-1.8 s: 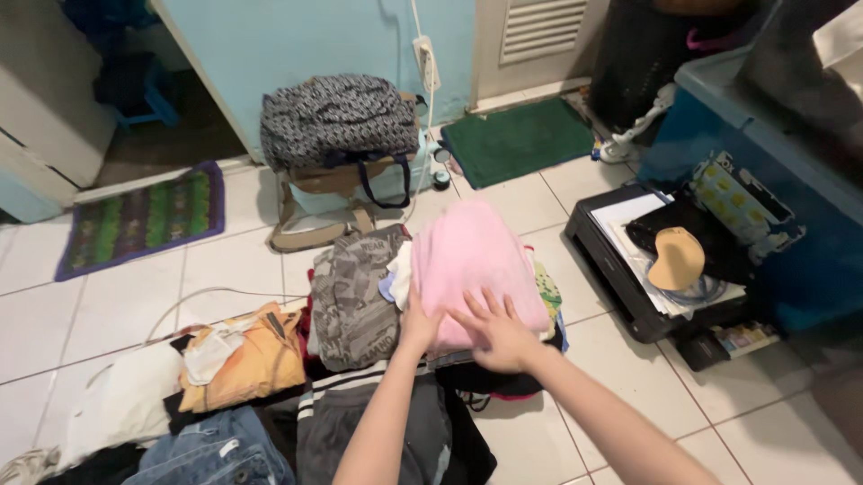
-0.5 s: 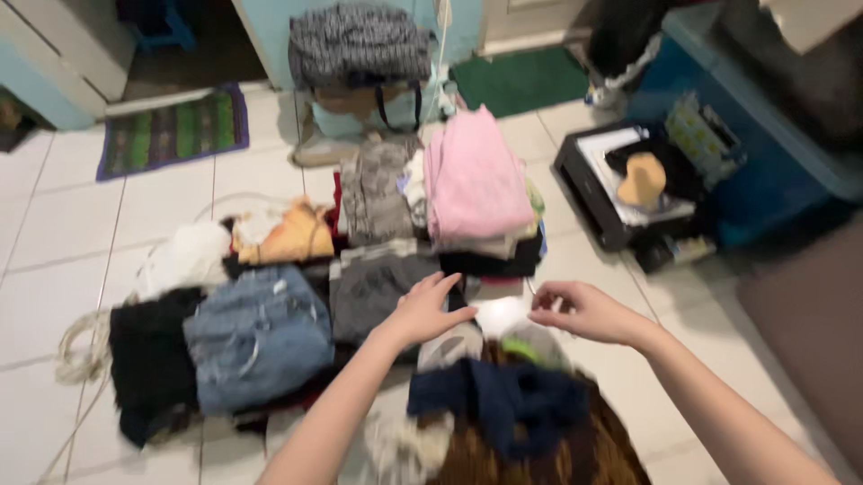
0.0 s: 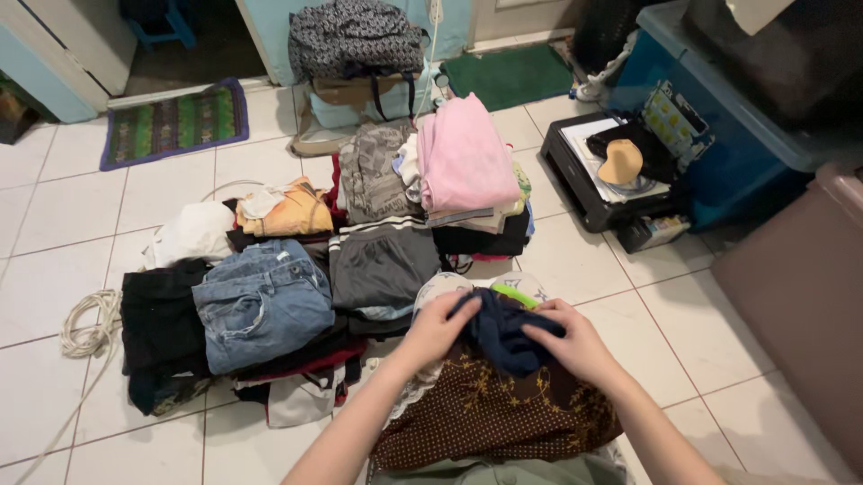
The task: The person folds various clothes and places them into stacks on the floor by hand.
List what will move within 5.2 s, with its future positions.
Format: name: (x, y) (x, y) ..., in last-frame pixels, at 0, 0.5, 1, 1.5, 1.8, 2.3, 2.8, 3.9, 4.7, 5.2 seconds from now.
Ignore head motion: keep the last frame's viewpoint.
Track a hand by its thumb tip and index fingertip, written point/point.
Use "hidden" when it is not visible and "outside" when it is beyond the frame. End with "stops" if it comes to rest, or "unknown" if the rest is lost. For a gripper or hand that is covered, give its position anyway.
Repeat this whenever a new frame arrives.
navy blue underwear: (504, 331) (475, 266) (512, 285) (463, 215) (501, 256) (503, 202) (492, 180) (455, 269) (368, 251) (380, 231)
brown patterned top with white lace: (492, 411) (492, 411) (492, 411) (492, 411) (492, 411) (492, 411) (492, 411) (492, 411) (492, 411) (504, 360)
left hand: (480, 308)/(479, 300) (487, 226)/(485, 223) (496, 291)/(504, 264) (396, 145)/(419, 146) (442, 253)/(450, 245) (461, 251)/(437, 240) (361, 155)/(363, 139) (473, 272)/(462, 264) (378, 279)/(340, 281) (488, 301)/(477, 266)
right hand: (525, 335)/(524, 319) (499, 286)/(508, 258) (545, 218)/(529, 222) (526, 227)/(522, 225) (550, 211)/(549, 220) (574, 179)/(580, 169) (604, 159)/(600, 161) (470, 290)/(488, 254) (446, 241)/(450, 236) (510, 286)/(509, 283)

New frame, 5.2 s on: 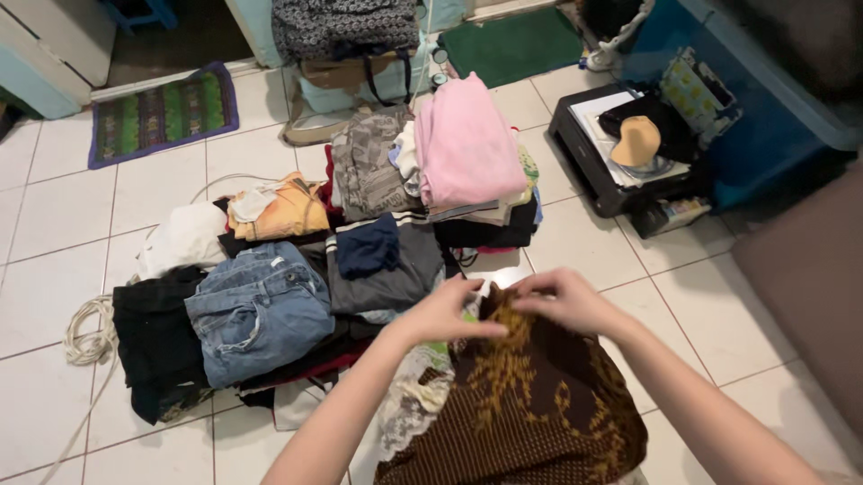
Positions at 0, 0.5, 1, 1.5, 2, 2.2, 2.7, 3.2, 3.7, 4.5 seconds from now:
brown patterned top with white lace: (512, 397) (506, 297) (455, 207) (490, 152) (559, 146) (534, 174) (494, 245) (467, 227) (512, 199) (492, 192)
left hand: (495, 327)/(482, 283) (483, 172)/(494, 152) (229, 16)/outside (416, 113)/(309, 65) (480, 237)/(479, 233) (456, 206)/(467, 195) (474, 192)/(483, 204) (369, 127)/(373, 139) (346, 59)/(365, 54) (442, 118)/(449, 70)
right hand: (519, 309)/(517, 303) (574, 327)/(557, 282) (631, 176)/(620, 150) (584, 28)/(569, 51) outside (602, 127)/(591, 124) (525, 201)/(501, 203) (596, 151)/(615, 111) (635, 96)/(689, 12) (571, 153)/(534, 93)

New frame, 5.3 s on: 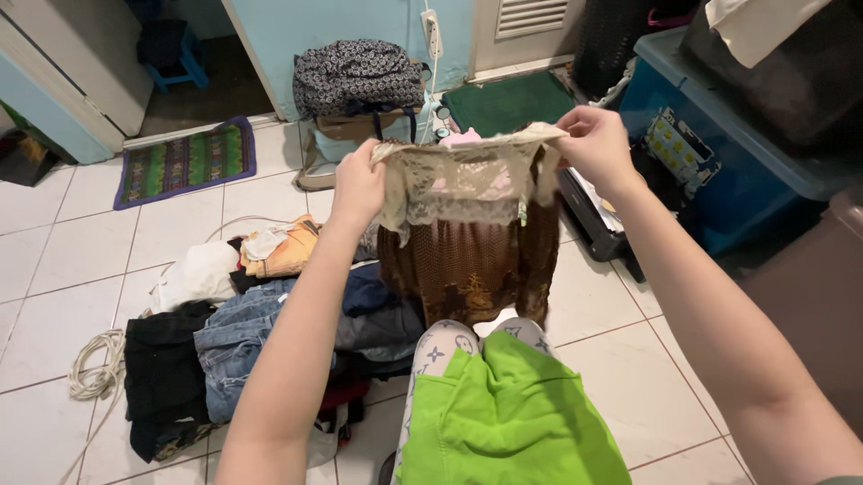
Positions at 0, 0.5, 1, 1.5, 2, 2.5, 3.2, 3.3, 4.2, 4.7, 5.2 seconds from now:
brown patterned top with white lace: (469, 229) (470, 236) (476, 189) (456, 152) (443, 227) (429, 340) (460, 229) (463, 242) (482, 201) (465, 219) (435, 260)
left hand: (378, 161)/(381, 143) (405, 154)/(421, 133) (463, 107)/(481, 93) (390, 61)/(431, 13) (420, 124)/(463, 101) (429, 326)/(436, 314) (446, 198)/(447, 190) (452, 204)/(452, 189) (472, 156)/(465, 136) (371, 109)/(400, 110) (458, 170)/(423, 143)
right hand: (550, 135)/(553, 134) (546, 141)/(516, 145) (489, 117)/(525, 56) (505, 118)/(481, 109) (487, 247)/(465, 238) (452, 319)/(440, 296) (481, 220)/(477, 190) (492, 220)/(490, 193) (502, 126)/(501, 119) (551, 216)/(544, 191) (502, 248)/(511, 221)

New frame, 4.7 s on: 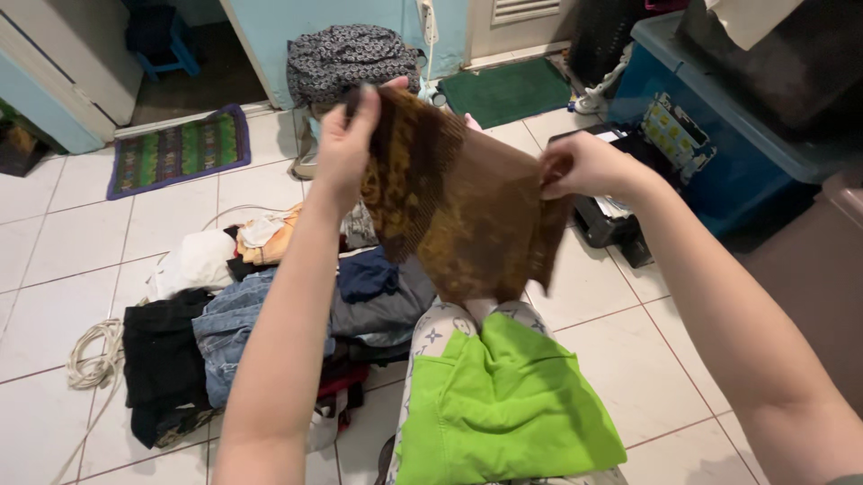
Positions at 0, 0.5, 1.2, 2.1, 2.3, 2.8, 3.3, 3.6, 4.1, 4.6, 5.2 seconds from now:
brown patterned top with white lace: (461, 202) (432, 243) (469, 215) (460, 254) (444, 236) (433, 250) (440, 280) (482, 279) (471, 258) (468, 261) (469, 287)
left hand: (366, 90)/(396, 91) (453, 153)/(418, 126) (452, 203)/(441, 178) (412, 213)/(449, 209) (418, 205)/(444, 191) (363, 201)/(406, 195) (389, 266)/(360, 268) (459, 268)/(455, 242) (449, 222)/(463, 194) (394, 221)/(385, 214) (411, 271)/(432, 277)
right hand: (546, 199)/(540, 174) (498, 232)/(507, 206) (537, 187)/(522, 187) (514, 227)/(516, 197) (488, 280)/(503, 251) (473, 239)/(473, 210) (489, 213)/(473, 211) (470, 242)/(459, 242) (517, 226)/(530, 201) (563, 182)/(562, 168) (528, 252)/(506, 278)

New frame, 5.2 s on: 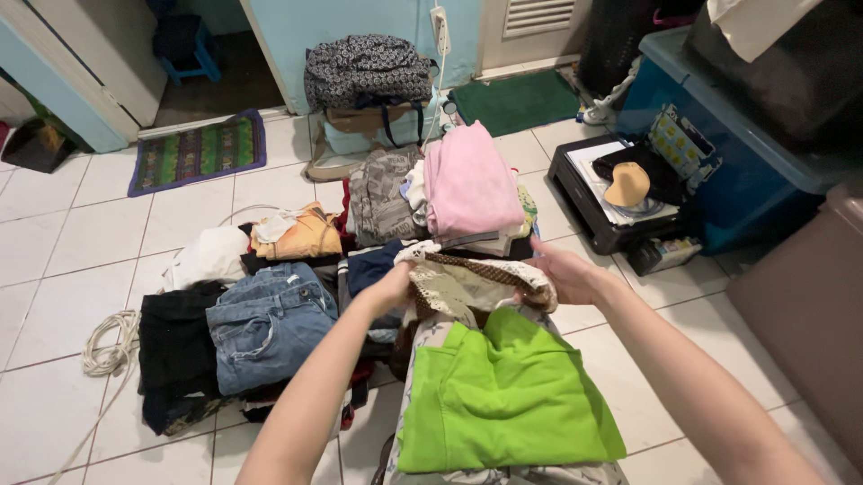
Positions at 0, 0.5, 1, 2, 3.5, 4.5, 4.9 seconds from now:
brown patterned top with white lace: (472, 286) (468, 282) (468, 263) (479, 178) (501, 95) (482, 107) (453, 159)
left hand: (418, 269)/(437, 276) (421, 275)/(428, 273) (418, 236)/(396, 192) (400, 53)/(390, 67) (424, 46)/(417, 3) (492, 1)/outside (421, 26)/(433, 19)
right hand: (529, 252)/(508, 277) (516, 264)/(505, 271) (539, 211)/(528, 216) (559, 116)/(581, 11) outside/(615, 1) (469, 166)/(472, 136) (456, 283)/(444, 261)

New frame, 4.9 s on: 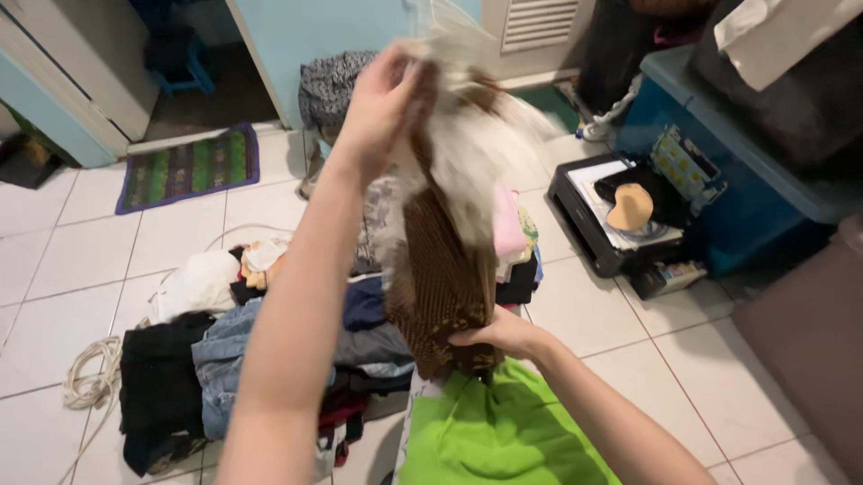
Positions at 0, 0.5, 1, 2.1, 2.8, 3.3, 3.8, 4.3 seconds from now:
brown patterned top with white lace: (452, 229) (441, 326) (368, 246) (360, 292) (379, 370) (379, 370) (379, 370) hidden
lime green garment: (502, 434) (502, 434) (502, 434) (502, 434) (508, 412) (513, 315) (509, 272) (446, 273)
left hand: (417, 74)/(430, 64) (441, 340)/(437, 283) (380, 213)/(381, 203) (424, 321)/(406, 290) (459, 375)/(465, 355) (427, 263)/(439, 250) (459, 311)/(458, 292) (418, 262)/(414, 227)
right hand: (455, 342)/(442, 314) (438, 308)/(432, 300) (390, 205)/(388, 194) (480, 353)/(482, 349) (553, 354)/(564, 360) (545, 254)/(530, 244) (561, 165)/(551, 159) (540, 234)/(534, 219)

